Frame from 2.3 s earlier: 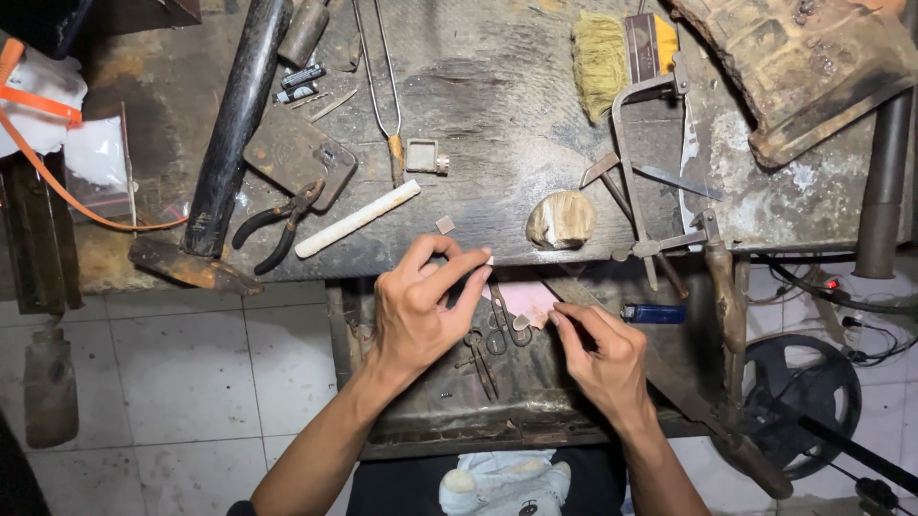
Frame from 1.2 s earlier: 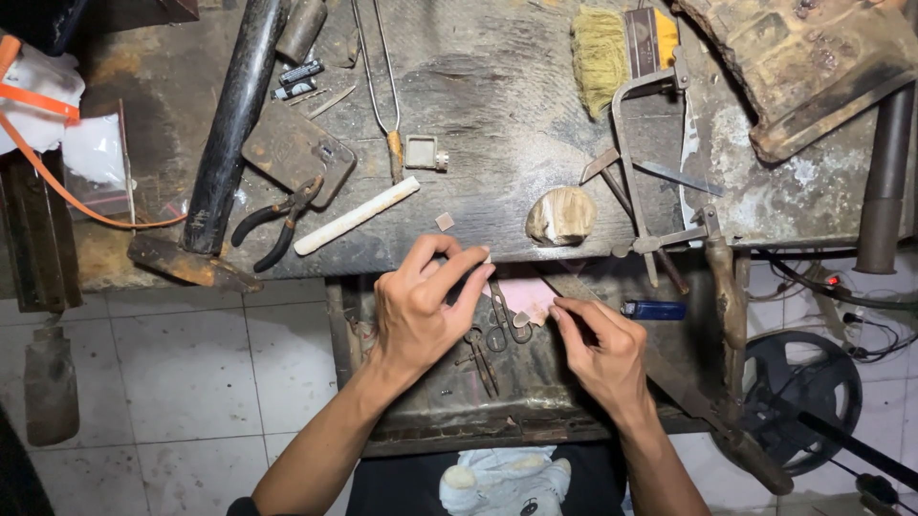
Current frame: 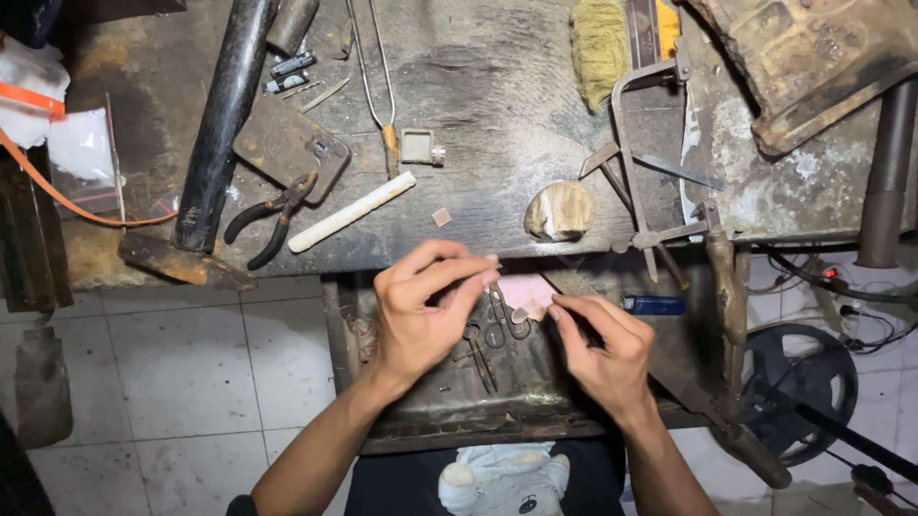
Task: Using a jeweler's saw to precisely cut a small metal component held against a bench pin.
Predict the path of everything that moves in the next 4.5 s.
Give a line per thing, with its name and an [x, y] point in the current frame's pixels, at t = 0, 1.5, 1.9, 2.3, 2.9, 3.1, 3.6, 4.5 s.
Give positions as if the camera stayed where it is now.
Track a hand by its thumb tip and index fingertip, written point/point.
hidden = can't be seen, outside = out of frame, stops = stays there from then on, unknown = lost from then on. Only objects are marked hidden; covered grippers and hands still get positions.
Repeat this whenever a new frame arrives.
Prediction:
long flat metal file with handle: [668, 373] [668, 373] [668, 373] [656, 369] [608, 374] [597, 347] [591, 359] [577, 307]
tiny square metal plate: [495, 265] [576, 277] [497, 256] [449, 242] hidden hidden hidden [543, 216]
left hand: [495, 270]/[498, 267] [590, 296]/[571, 268] [467, 260]/[463, 244] [449, 262]/[436, 226] [458, 253]/[461, 256] [512, 239]/[512, 241] [540, 228]/[544, 222] [539, 221]/[526, 205]
right hand: [553, 303]/[548, 302] [578, 272]/[579, 254] [571, 306]/[570, 286] [617, 324]/[621, 299] [622, 420]/[627, 383] [613, 398]/[615, 356] [614, 400]/[608, 358] [585, 330]/[581, 292]

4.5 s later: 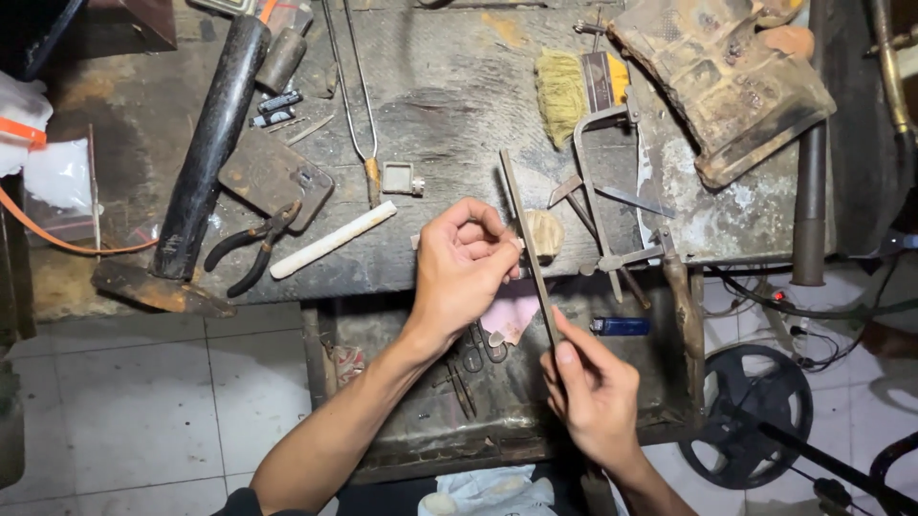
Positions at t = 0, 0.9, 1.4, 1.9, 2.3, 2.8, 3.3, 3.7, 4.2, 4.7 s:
long flat metal file with handle: [552, 330] [561, 381] [534, 271] [560, 396] [539, 309] [554, 384] [537, 291] [554, 387] [536, 287] [565, 360]
left hand: [516, 249]/[504, 234] [512, 251]/[493, 241] [512, 249]/[492, 238] [509, 253]/[493, 244] [510, 251]/[489, 245] [509, 253]/[488, 247] [510, 250]/[483, 246] [508, 255]/[482, 249] [512, 249]/[492, 239] [502, 263]/[514, 249]
right hand: [560, 351]/[556, 315] [570, 401]/[564, 363] [539, 272]/[534, 234] [568, 414]/[567, 379] [543, 313]/[543, 277] [561, 398]/[560, 357] [542, 297]/[537, 258] [562, 403]/[560, 361] [547, 297]/[538, 262] [572, 374]/[570, 327]

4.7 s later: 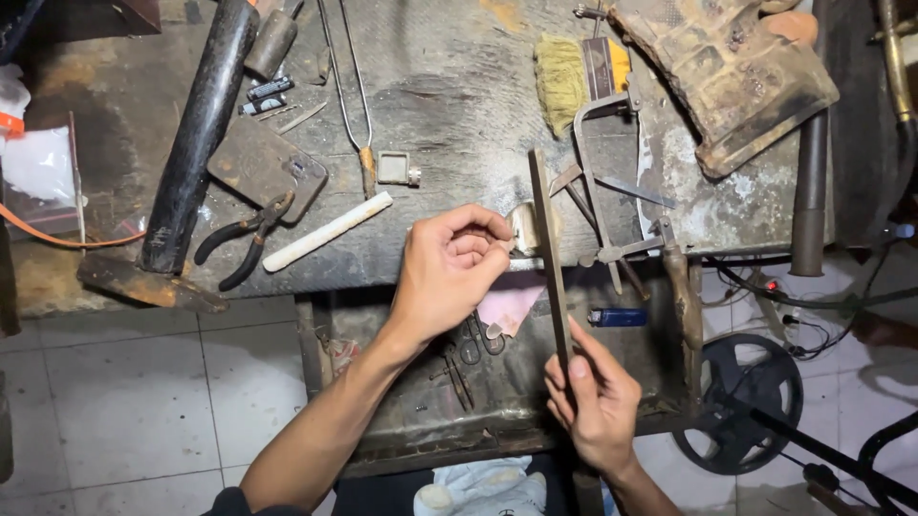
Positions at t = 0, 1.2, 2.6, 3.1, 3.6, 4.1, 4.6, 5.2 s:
long flat metal file with handle: [564, 351] [554, 355] [552, 344] [546, 267] [563, 373] [590, 380] [600, 367] [606, 374]
tiny square metal plate: [511, 244] [517, 233] [516, 233] [509, 245] [435, 263] [432, 267] stops
left hand: [500, 253]/[513, 239] [507, 236]/[491, 220] [505, 235]/[484, 219] [497, 246]/[476, 229] [425, 277]/[420, 267] [436, 281]/[424, 263] [432, 277]/[425, 267] [435, 285]/[424, 256]
right hand: [571, 365]/[569, 318] [567, 378]/[565, 340] [565, 365]/[562, 327] [563, 291]/[554, 250] [564, 395]/[571, 356] [591, 390]/[600, 352] [589, 370]/[596, 331] [590, 371]/[596, 332]

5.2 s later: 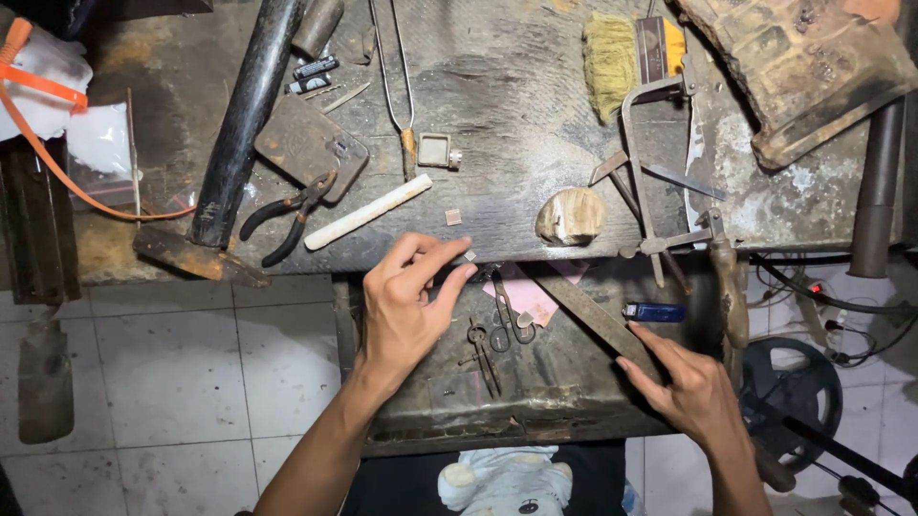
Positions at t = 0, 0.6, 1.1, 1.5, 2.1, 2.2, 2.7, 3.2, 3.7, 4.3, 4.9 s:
tiny square metal plate: [470, 255] [471, 254] [464, 257] [461, 253] [463, 257] [480, 258] [559, 283] [591, 253] [585, 267] stops
larger square metal plate: [453, 216] [453, 216] [453, 216] [453, 216] [461, 222] [472, 232] [556, 283] [589, 255] [582, 269] stops
left hand: [474, 269]/[465, 239] [471, 263]/[465, 250] [461, 263]/[461, 248] [475, 268]/[453, 256] [455, 231]/[455, 225] [467, 241]/[466, 228] [551, 291]/[552, 268] [584, 261]/[587, 239] [572, 274]/[574, 246] stops
right hand: [624, 365]/[634, 325] [618, 366]/[633, 321] [618, 366]/[632, 316] [612, 347]/[638, 302] [476, 261]/[473, 261] [488, 261]/[485, 261] [568, 284]/[570, 291] [603, 250]/[603, 256] [594, 272]/[605, 264] [585, 274]/[595, 275] [584, 271]/[593, 274]

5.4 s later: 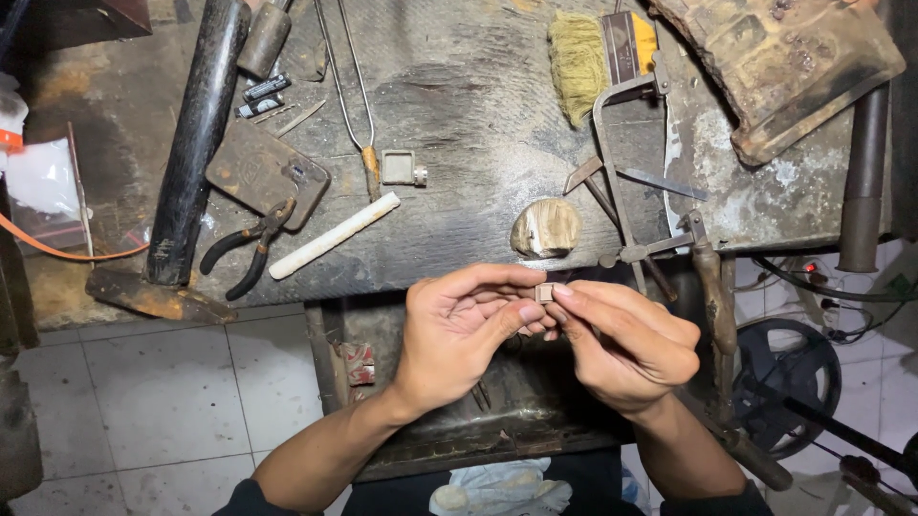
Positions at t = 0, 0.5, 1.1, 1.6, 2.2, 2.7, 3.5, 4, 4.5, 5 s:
left hand: [539, 306]/[539, 275] [539, 305]/[539, 274] [537, 304]/[540, 274] [535, 303]/[537, 276] [532, 303]/[536, 270] [528, 298]/[539, 267] [523, 286]/[530, 268] [530, 298]/[537, 272] stops
right hand: [550, 294]/[559, 298] [550, 293]/[558, 297] [550, 292]/[556, 296] [547, 292]/[554, 296] [544, 289]/[557, 279] [543, 285]/[551, 282] [536, 284]/[544, 280] [539, 293]/[551, 288] [537, 291]/[550, 299] [535, 292]/[547, 297]

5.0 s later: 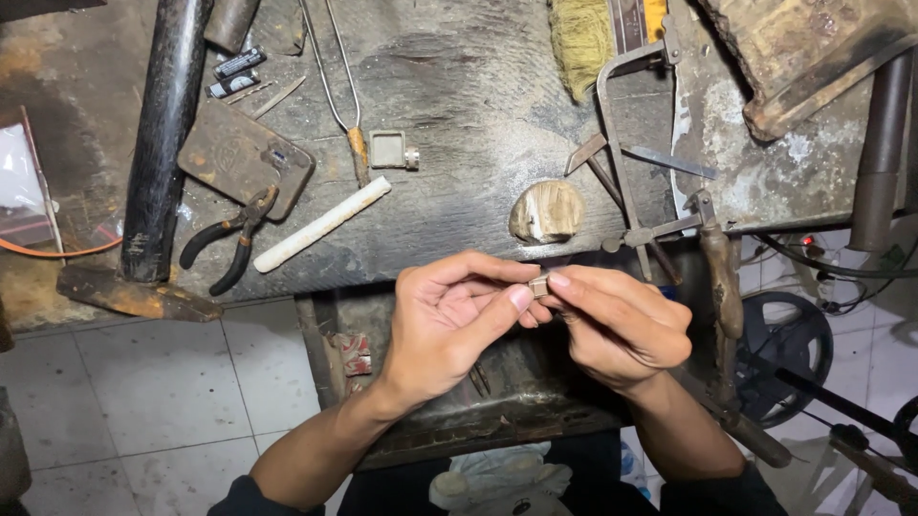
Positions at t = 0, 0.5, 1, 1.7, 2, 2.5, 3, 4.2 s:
right hand: [539, 283]/[552, 289] [536, 281]/[548, 289] [537, 282]/[549, 286] [537, 287]/[551, 282] [539, 289]/[555, 283] [542, 293]/[552, 281] [542, 284]/[551, 281] [542, 270]/[540, 266]

